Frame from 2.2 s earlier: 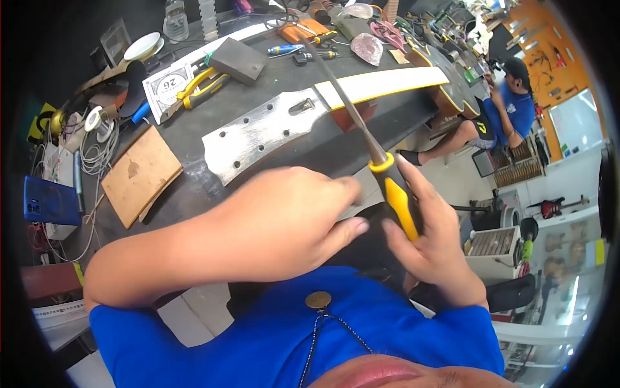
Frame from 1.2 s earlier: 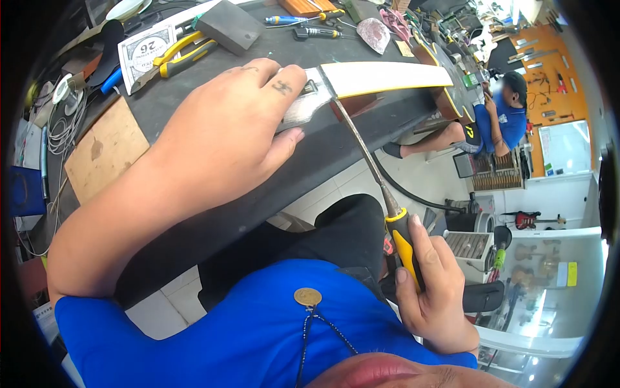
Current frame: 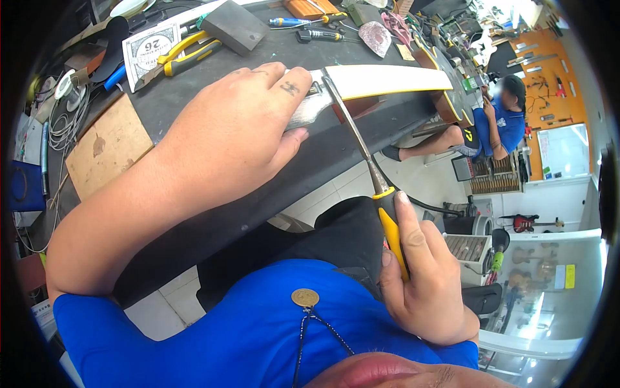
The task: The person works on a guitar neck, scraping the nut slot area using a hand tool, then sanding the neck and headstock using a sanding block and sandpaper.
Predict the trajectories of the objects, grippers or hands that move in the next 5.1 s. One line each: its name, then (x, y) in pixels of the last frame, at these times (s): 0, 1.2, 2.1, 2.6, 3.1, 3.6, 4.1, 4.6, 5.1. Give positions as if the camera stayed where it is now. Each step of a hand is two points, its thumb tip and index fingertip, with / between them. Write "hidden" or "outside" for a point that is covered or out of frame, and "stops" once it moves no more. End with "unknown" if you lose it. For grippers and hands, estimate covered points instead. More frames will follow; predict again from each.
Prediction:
chisel with yellow and black handle: (377, 178) (381, 207) (384, 194) (383, 185) (377, 174) (368, 155) (383, 184) (370, 157) (376, 172)
right hand: (389, 261)/(402, 193) (385, 270)/(406, 211) (393, 256)/(399, 199) (393, 249)/(399, 190) (390, 239)/(394, 179) (381, 223)/(384, 159) (397, 248)/(402, 183) (386, 224)/(390, 153) (390, 239)/(395, 171)

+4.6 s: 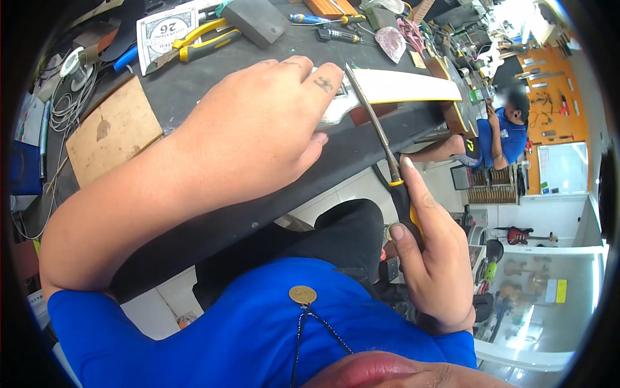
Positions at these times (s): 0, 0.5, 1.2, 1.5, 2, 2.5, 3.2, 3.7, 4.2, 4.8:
chisel with yellow and black handle: (391, 163) (395, 177) (412, 175) (401, 205) (407, 212) (402, 206) (400, 205) (402, 204) (401, 198) (397, 187)
right hand: (401, 230)/(411, 161) (403, 244)/(414, 179) (415, 244)/(422, 180) (415, 271)/(413, 207) (430, 274)/(417, 214) (427, 268)/(412, 209) (426, 266)/(411, 208) (426, 263)/(413, 206) (425, 258)/(412, 200) (419, 248)/(408, 191)

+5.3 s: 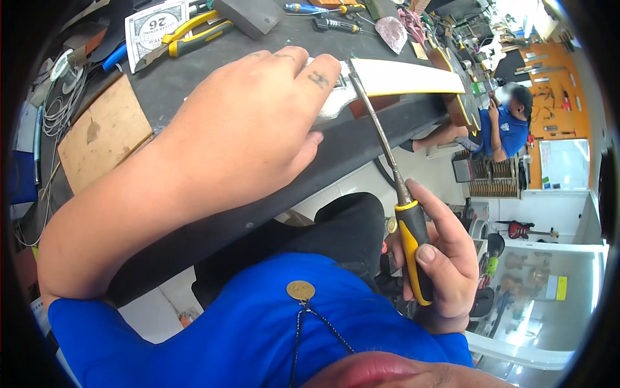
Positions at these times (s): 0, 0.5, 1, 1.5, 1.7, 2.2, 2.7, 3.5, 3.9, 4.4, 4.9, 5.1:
chisel with yellow and black handle: (400, 185) (398, 181) (398, 179) (398, 150) (431, 155) (397, 203) (400, 205) (394, 183) (391, 172) (389, 170) (399, 198) (400, 200)
left hand: (297, 130)/(320, 74) (298, 129)/(320, 74) (297, 133)/(318, 74) (298, 134)/(320, 75) (296, 133)/(328, 71) (295, 131)/(349, 65) (293, 132)/(348, 65) (294, 135)/(339, 61) (293, 135)/(323, 56) (293, 136)/(322, 56) unknown
right hand: (423, 251)/(412, 188) (420, 246)/(411, 182) (420, 247)/(411, 181) (428, 221)/(413, 152) (445, 228)/(428, 155) (420, 266)/(406, 201) (422, 266)/(408, 204) (416, 248)/(404, 186) (414, 236)/(401, 176) (412, 233)/(400, 173) (421, 262)/(410, 201) (421, 262)/(410, 201)

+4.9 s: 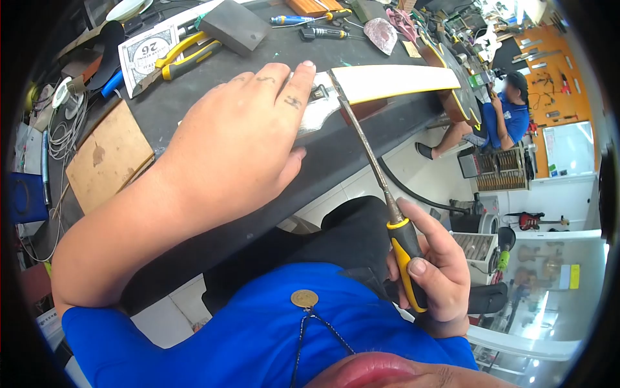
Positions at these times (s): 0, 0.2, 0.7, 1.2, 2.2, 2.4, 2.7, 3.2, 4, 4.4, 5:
chisel with yellow and black handle: (390, 202) (391, 203) (380, 176) (421, 159) outside outside outside outside (275, 2) (275, 4) (274, 11)
right hand: (414, 264)/(404, 203) (414, 264)/(403, 204) (405, 238)/(392, 179) (434, 222)/(422, 151) unknown

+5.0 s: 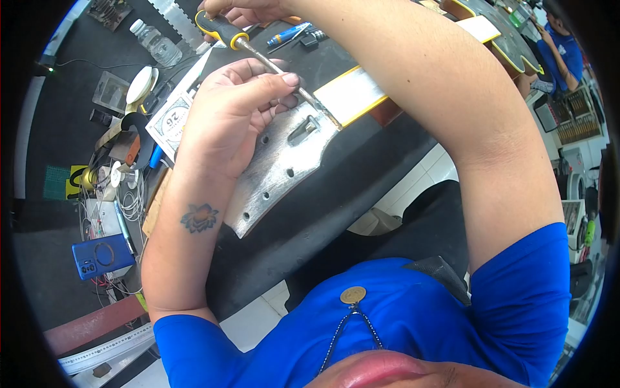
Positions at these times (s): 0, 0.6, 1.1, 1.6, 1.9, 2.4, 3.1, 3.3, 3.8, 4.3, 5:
left hand: (284, 76)/(286, 67) (274, 68)/(280, 58) (279, 71)/(278, 62) (280, 79)/(281, 67) (284, 81)/(286, 67) (278, 75)/(283, 63) (271, 65)/(274, 57) (274, 66)/(275, 58) (276, 70)/(277, 63) (287, 78)/(282, 65) (288, 83)/(286, 67)
right hand: (202, 17)/(208, 14) (200, 14)/(204, 13) (200, 17)/(201, 18) (199, 18)/(200, 21) (200, 17)/(200, 20) (200, 17)/(202, 18) (199, 26)/(199, 22) (198, 26)/(195, 25) (200, 30)/(193, 30) stops

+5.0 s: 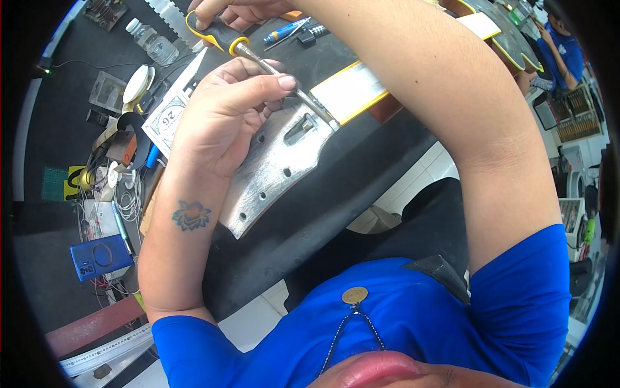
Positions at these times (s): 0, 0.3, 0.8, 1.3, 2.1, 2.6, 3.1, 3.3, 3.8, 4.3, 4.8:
chisel with yellow and black handle: (248, 52) (250, 55) (240, 50) (237, 46) (237, 46) (238, 44) (239, 46) (239, 45) (241, 48) (244, 48) (247, 51)
left hand: (281, 81)/(280, 65) (278, 81)/(280, 66) (266, 64)/(267, 61) (262, 59)/(268, 56) (262, 60)/(266, 54) (266, 62)/(268, 57) (269, 61)/(270, 58) (267, 63)/(270, 56) (271, 71)/(274, 61) (274, 72)/(275, 62) (282, 80)/(279, 70)
right hand: (198, 27)/(190, 27) (198, 28)/(192, 26) (199, 28)/(198, 30) (197, 29)/(201, 33) (198, 27)/(202, 33) (196, 26)/(197, 26) stops

